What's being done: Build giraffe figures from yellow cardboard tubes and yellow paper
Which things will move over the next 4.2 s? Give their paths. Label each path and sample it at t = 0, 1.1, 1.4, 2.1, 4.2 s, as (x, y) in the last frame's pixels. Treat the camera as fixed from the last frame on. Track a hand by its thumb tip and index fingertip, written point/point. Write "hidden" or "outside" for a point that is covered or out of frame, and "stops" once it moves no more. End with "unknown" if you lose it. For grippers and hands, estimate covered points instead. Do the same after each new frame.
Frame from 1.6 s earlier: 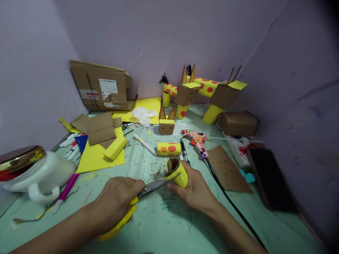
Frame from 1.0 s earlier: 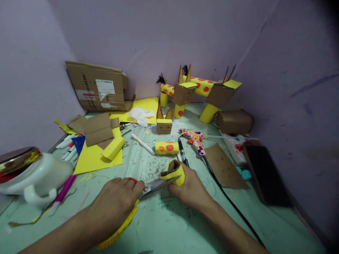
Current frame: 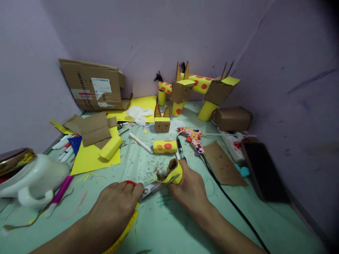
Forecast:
scissors with red and yellow handles: (143, 193) (141, 193) (140, 194) (137, 197) hidden
plain yellow cardboard tube: (175, 172) (176, 174) (176, 175) (176, 183) (175, 185)
curled yellow cardboard strip: hidden (159, 175) (159, 177) (157, 181) (151, 188)
right hand: (170, 178)/(171, 168) (170, 182)/(167, 174) (169, 183)/(166, 176) (169, 198)/(156, 188) (165, 201)/(162, 188)

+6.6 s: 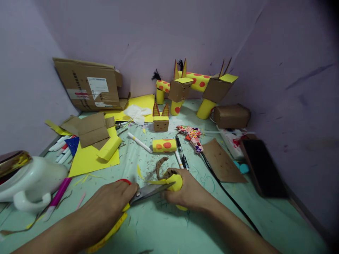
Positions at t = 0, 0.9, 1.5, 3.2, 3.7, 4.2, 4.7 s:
scissors with red and yellow handles: (136, 195) (141, 196) (147, 191) hidden (95, 134) (93, 148) (125, 156)
plain yellow cardboard tube: (176, 188) (174, 184) (172, 182) (172, 198) (150, 173) (154, 171) (158, 169)
curled yellow cardboard strip: (158, 168) (158, 167) (162, 161) (135, 165) (128, 165) hidden hidden
left hand: (123, 199)/(134, 200) (127, 201)/(135, 205) (130, 195)/(145, 185) unknown
right hand: (165, 200)/(162, 189) (169, 194)/(166, 187) (163, 187)/(163, 183) (167, 212)/(163, 200) (146, 186)/(140, 165) unknown

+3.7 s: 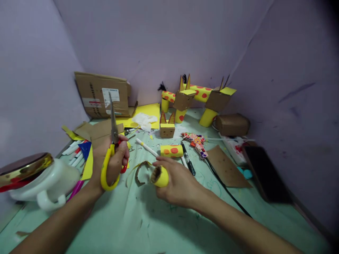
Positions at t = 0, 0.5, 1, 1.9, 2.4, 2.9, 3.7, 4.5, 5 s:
scissors with red and yellow handles: (114, 140) (115, 151) (137, 160) stops
plain yellow cardboard tube: (160, 177) (164, 175) (168, 173) (168, 176) (168, 178) (179, 175) (178, 176) stops
plain yellow cardboard tube: (119, 153) (119, 153) (119, 153) (119, 153) (121, 150) (155, 173) (162, 175) (162, 176) (162, 181)
left hand: (127, 142)/(127, 143) (127, 155)/(127, 155) (148, 161)/(144, 160) (133, 167)/(133, 163) (119, 154)/(117, 147) (161, 180)/(154, 163) (165, 186)/(166, 173) (165, 187)/(164, 169) (168, 191)/(166, 173)

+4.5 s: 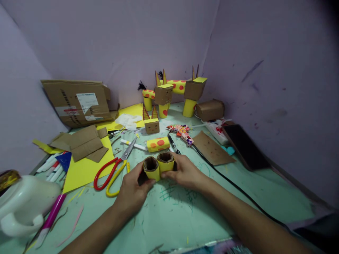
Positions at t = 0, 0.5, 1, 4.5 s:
plain yellow cardboard tube: (166, 165) (163, 166) (163, 166) (148, 173)
plain yellow cardboard tube: (152, 169) (151, 173) (150, 170) (101, 169)
right hand: (160, 176)/(157, 160) (158, 170)/(153, 155) (163, 178)/(154, 162) (152, 196)/(145, 164)

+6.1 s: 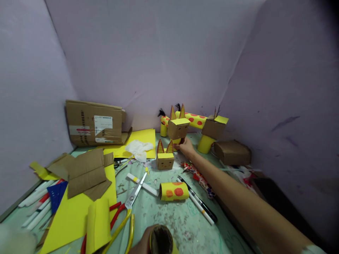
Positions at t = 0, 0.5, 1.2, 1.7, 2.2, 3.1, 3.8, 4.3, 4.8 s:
plain yellow cardboard tube: hidden hidden (170, 249) (174, 235) (173, 235) (147, 200) (167, 246) outside (172, 252)
white marker with red band: (199, 206) (199, 206) (199, 206) (199, 206) (199, 206) (199, 206) (199, 206) (199, 206) (196, 200)

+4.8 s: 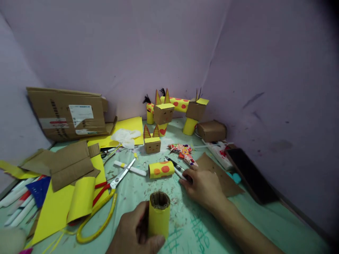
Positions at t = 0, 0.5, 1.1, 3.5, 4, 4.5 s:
plain yellow cardboard tube: (159, 215) (147, 204) (158, 215) hidden hidden (146, 198)
white marker with red band: (180, 174) (187, 154) (204, 163) (170, 201) stops
small teal heart cutout: (236, 178) (236, 178) (236, 178) hidden hidden (216, 174)
left hand: (165, 234)/(160, 220) (153, 213)/(150, 193) (167, 234)/(161, 214) unknown
right hand: (183, 179)/(183, 179) (190, 167)/(187, 170) (184, 178)/(195, 182) (238, 175)/(231, 175) (240, 173)/(235, 171) (222, 178)/(226, 176)

